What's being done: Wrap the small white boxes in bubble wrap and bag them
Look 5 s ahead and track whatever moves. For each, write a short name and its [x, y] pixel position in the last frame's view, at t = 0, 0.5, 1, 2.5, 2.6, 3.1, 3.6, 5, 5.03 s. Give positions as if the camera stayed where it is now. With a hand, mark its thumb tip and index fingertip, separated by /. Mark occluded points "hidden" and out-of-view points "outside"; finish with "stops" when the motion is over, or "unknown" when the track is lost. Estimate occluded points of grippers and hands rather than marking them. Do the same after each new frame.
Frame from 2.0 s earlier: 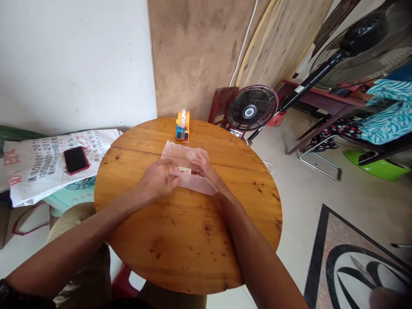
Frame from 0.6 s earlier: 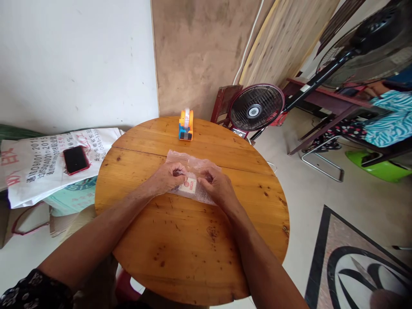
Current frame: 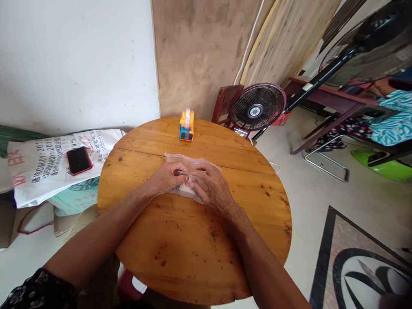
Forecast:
bubble wrap sheet: [189, 175] [188, 172] [182, 173] [196, 173] [196, 172] [202, 177] [202, 183] [199, 181] [199, 181]
left hand: [188, 178]/[187, 178] [187, 176]/[184, 176] [168, 177]/[162, 172] [186, 185]/[187, 187] [185, 186]/[187, 187] [187, 187]/[186, 188] [188, 186]/[191, 181] [190, 186]/[196, 176] [190, 186]/[196, 176]
right hand: [191, 183]/[189, 176] [186, 193]/[185, 182] [185, 192]/[183, 181] [187, 193]/[186, 173] [188, 192]/[185, 172] [205, 181]/[200, 166] [201, 164]/[193, 163] [210, 191]/[218, 179] [210, 190]/[216, 179]

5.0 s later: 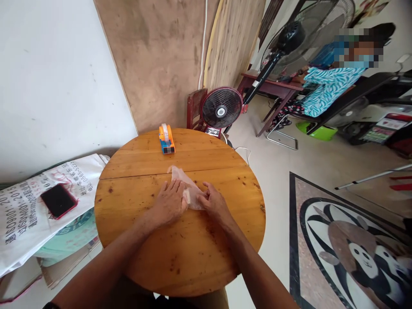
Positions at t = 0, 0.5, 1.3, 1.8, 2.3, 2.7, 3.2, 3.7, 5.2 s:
bubble wrap sheet: [189, 190] [181, 183] stops
left hand: [182, 198]/[185, 186] [182, 197]/[184, 188] [181, 195]/[176, 195] [180, 199]/[178, 198] [180, 199]/[179, 196] [180, 198]/[185, 184] [180, 197]/[187, 188] stops
right hand: [199, 195]/[202, 183] [186, 191]/[184, 182] [189, 198]/[181, 183] [189, 193]/[183, 183] [185, 191]/[181, 191] [188, 188]/[181, 189] [187, 184]/[182, 184] [184, 169]/[186, 163] [181, 169]/[183, 171]

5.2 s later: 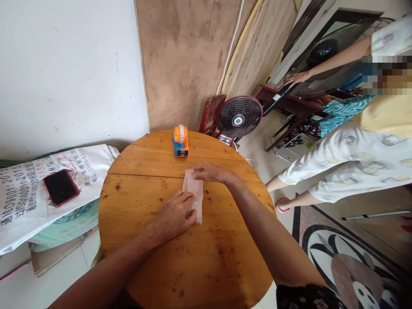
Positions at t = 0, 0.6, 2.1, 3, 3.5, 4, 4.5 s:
bubble wrap sheet: [194, 193] [194, 195] [193, 206] [191, 211] [193, 212] [193, 213] [194, 208]
small white box: hidden hidden [193, 206] [191, 211] [192, 213] [191, 215] [194, 210]
left hand: [191, 208]/[199, 201] [192, 209]/[199, 201] [191, 208]/[187, 185] [190, 211]/[192, 207] [188, 214]/[192, 211] [179, 218]/[191, 211] [189, 208]/[190, 203]
right hand: [194, 176]/[196, 179] [190, 178]/[193, 177] [198, 197]/[203, 172] [195, 215]/[194, 197] [195, 224]/[193, 204] [199, 226]/[194, 208] [191, 222]/[197, 191]

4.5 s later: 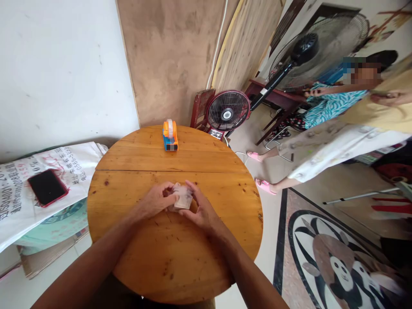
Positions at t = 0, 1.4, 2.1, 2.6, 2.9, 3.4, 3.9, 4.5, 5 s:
bubble wrap sheet: [183, 197] [179, 201] [178, 200] [177, 202] [177, 203] [179, 201] [180, 202] [178, 202] [175, 202]
right hand: [180, 210]/[185, 182] [186, 194]/[186, 181] [190, 189]/[188, 181] [186, 194]/[184, 187] [188, 189]/[184, 188] [187, 189]/[183, 190] [185, 191]/[180, 191] [183, 195]/[175, 194] [182, 197]/[175, 195]

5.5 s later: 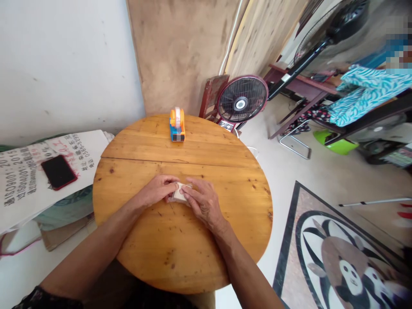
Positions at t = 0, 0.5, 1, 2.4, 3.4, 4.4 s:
left hand: [178, 187]/[181, 188] [179, 185]/[181, 182] [180, 187]/[181, 179] [179, 182]/[179, 176] [181, 188]/[182, 179] [181, 184]/[179, 181]
right hand: [187, 194]/[181, 188] [199, 189]/[196, 180] [182, 205]/[186, 176] [184, 204]/[187, 177] [183, 202]/[185, 179] [186, 196]/[185, 189]

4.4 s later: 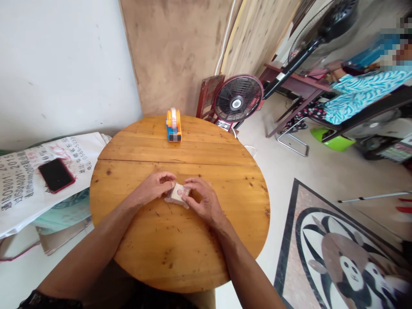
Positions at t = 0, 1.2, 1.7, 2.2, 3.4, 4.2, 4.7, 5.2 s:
bubble wrap sheet: [178, 194] [185, 188] [186, 182] [185, 183] [184, 192] [189, 187] stops
small white box: [180, 193] [185, 189] [186, 191] [185, 193] [183, 203] [183, 196] stops
left hand: [178, 184]/[176, 181] [182, 195]/[185, 166] [186, 198]/[186, 172] [180, 182]/[182, 173] [177, 184]/[183, 173] [175, 179]/[179, 177] [180, 181]/[178, 183] [182, 184]/[175, 167]
right hand: [183, 195]/[182, 188] [194, 172]/[193, 177] [190, 150]/[191, 155] [193, 146]/[193, 152] [190, 170]/[191, 174] [203, 170]/[201, 169] [200, 172]/[197, 175] [186, 181]/[177, 177]

